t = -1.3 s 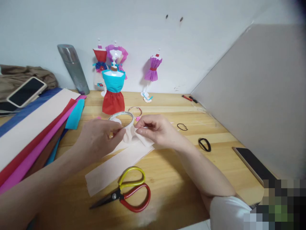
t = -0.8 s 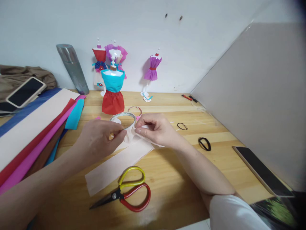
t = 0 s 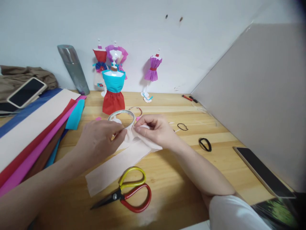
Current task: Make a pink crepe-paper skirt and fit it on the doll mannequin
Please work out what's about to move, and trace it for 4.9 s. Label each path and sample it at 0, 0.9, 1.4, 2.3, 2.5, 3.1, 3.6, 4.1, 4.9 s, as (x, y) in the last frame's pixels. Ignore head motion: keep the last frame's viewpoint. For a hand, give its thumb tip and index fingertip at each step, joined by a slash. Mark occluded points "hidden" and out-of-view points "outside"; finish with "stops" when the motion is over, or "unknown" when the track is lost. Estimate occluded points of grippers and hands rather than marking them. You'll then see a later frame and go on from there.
thin white tape roll: (121, 119) (121, 121) (122, 120) (123, 124) (129, 116) (134, 111) (129, 117) (126, 123) (123, 122)
pleated pale pink crepe-paper strip: (131, 135) (131, 136) (131, 136) (130, 138) (134, 128) (137, 124) (133, 133) (132, 138) (132, 133)
left hand: (122, 129)/(118, 139) (122, 129)/(117, 139) (122, 130)/(118, 139) (122, 129)/(121, 134) (118, 116)/(119, 109) (137, 134)/(131, 147) (121, 127)/(125, 127) (125, 136)/(120, 144) (123, 129)/(120, 138)
right hand: (135, 129)/(135, 131) (133, 131)/(134, 132) (134, 127)/(136, 129) (132, 130)/(130, 130) (137, 121)/(138, 124) (140, 116)/(143, 122) (136, 123)/(135, 127) (134, 133)/(127, 130) (136, 128)/(140, 127)

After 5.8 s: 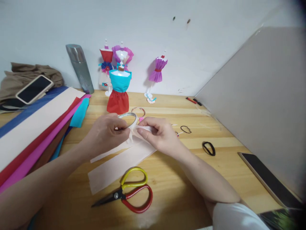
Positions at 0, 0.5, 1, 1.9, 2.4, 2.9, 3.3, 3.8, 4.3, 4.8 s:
thin white tape roll: (126, 121) (127, 122) (126, 121) (128, 121) (132, 125) (130, 126) (129, 124) stops
left hand: (126, 128)/(120, 137) (127, 130)/(118, 139) (126, 129)/(119, 139) (129, 130)/(121, 140) (131, 134)/(123, 144) (127, 131)/(123, 138) (128, 130)/(120, 140) (127, 129)/(121, 138) (129, 129)/(122, 138) (130, 130)/(123, 139)
right hand: (137, 130)/(137, 135) (138, 129)/(140, 134) (136, 131)/(136, 134) (137, 129)/(141, 131) (138, 131)/(148, 132) (142, 132)/(147, 134) (141, 131)/(141, 134) (139, 130)/(139, 134) (140, 130)/(142, 132) (140, 128)/(144, 130)

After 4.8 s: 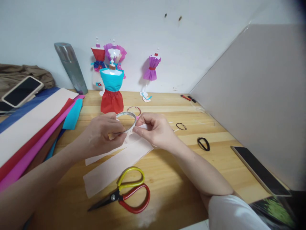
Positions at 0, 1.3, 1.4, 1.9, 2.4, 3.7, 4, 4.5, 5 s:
thin white tape roll: (124, 123) (123, 123) (124, 123) (125, 124) (125, 125) hidden (132, 109) (134, 107) (132, 108)
pleated pale pink crepe-paper strip: (131, 137) (131, 138) (131, 137) (132, 139) (133, 140) (130, 124) (129, 122) (129, 122) (127, 125)
left hand: (124, 131)/(117, 140) (123, 131)/(113, 140) (123, 131)/(113, 140) (124, 132)/(114, 141) (124, 134)/(116, 144) (135, 132)/(129, 136) (137, 135)/(132, 139) (133, 127)/(131, 134) (128, 123)/(125, 124)
right hand: (134, 128)/(138, 130) (137, 131)/(138, 134) (137, 132)/(137, 135) (136, 130)/(139, 132) (136, 131)/(143, 131) (138, 121)/(139, 122) (139, 118)/(141, 120) (140, 118)/(140, 119) (139, 121)/(138, 120)

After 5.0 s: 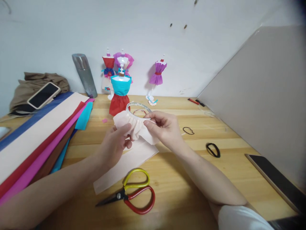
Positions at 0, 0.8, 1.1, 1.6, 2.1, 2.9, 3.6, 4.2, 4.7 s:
thin white tape roll: (139, 111) (142, 108) (143, 107) (143, 107) (141, 107) (140, 108) (141, 107) stops
left hand: (135, 124)/(133, 125) (139, 129)/(135, 131) (136, 124)/(132, 129) (136, 123)/(131, 130) (117, 108)/(125, 115) (122, 112)/(121, 114) (125, 111)/(126, 113) (116, 108)/(119, 109) (127, 117)/(124, 110)

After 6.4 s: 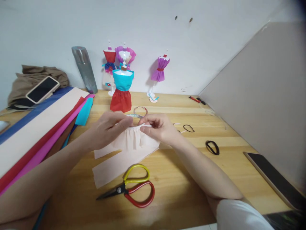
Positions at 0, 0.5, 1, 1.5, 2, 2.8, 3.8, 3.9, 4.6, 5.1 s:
thin white tape roll: (134, 120) (130, 126) (128, 131) (119, 129) (125, 128) (125, 113) (124, 112) (124, 113) (131, 121) (129, 122)
pleated pale pink crepe-paper strip: (133, 137) (134, 142) (133, 150) (135, 144) (131, 141) (134, 128) (133, 126) (133, 126) (138, 140) (138, 139)
left hand: (133, 119)/(120, 127) (135, 133)/(121, 139) (128, 138)/(122, 146) (125, 143)/(123, 153) (127, 133)/(114, 138) (129, 120)/(113, 128) (125, 117)/(113, 125) (126, 118)/(113, 126) (130, 129)/(117, 136) (130, 131)/(118, 136)
right hand: (140, 129)/(139, 130) (139, 135)/(132, 132) (141, 146)/(126, 131) (143, 149)/(125, 125) (144, 133)/(136, 117) (138, 133)/(146, 148) (136, 134)/(139, 149) (142, 157)/(144, 162) (144, 130)/(153, 133) (146, 129)/(143, 133)

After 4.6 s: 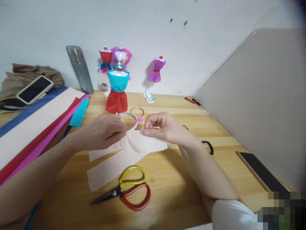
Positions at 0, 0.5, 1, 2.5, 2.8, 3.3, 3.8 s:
right hand: (139, 132)/(148, 134) (141, 131)/(139, 134) (135, 134)/(138, 136) (132, 135)/(142, 133) (135, 135)/(140, 133) (137, 131)/(140, 133) (138, 133)/(138, 135)

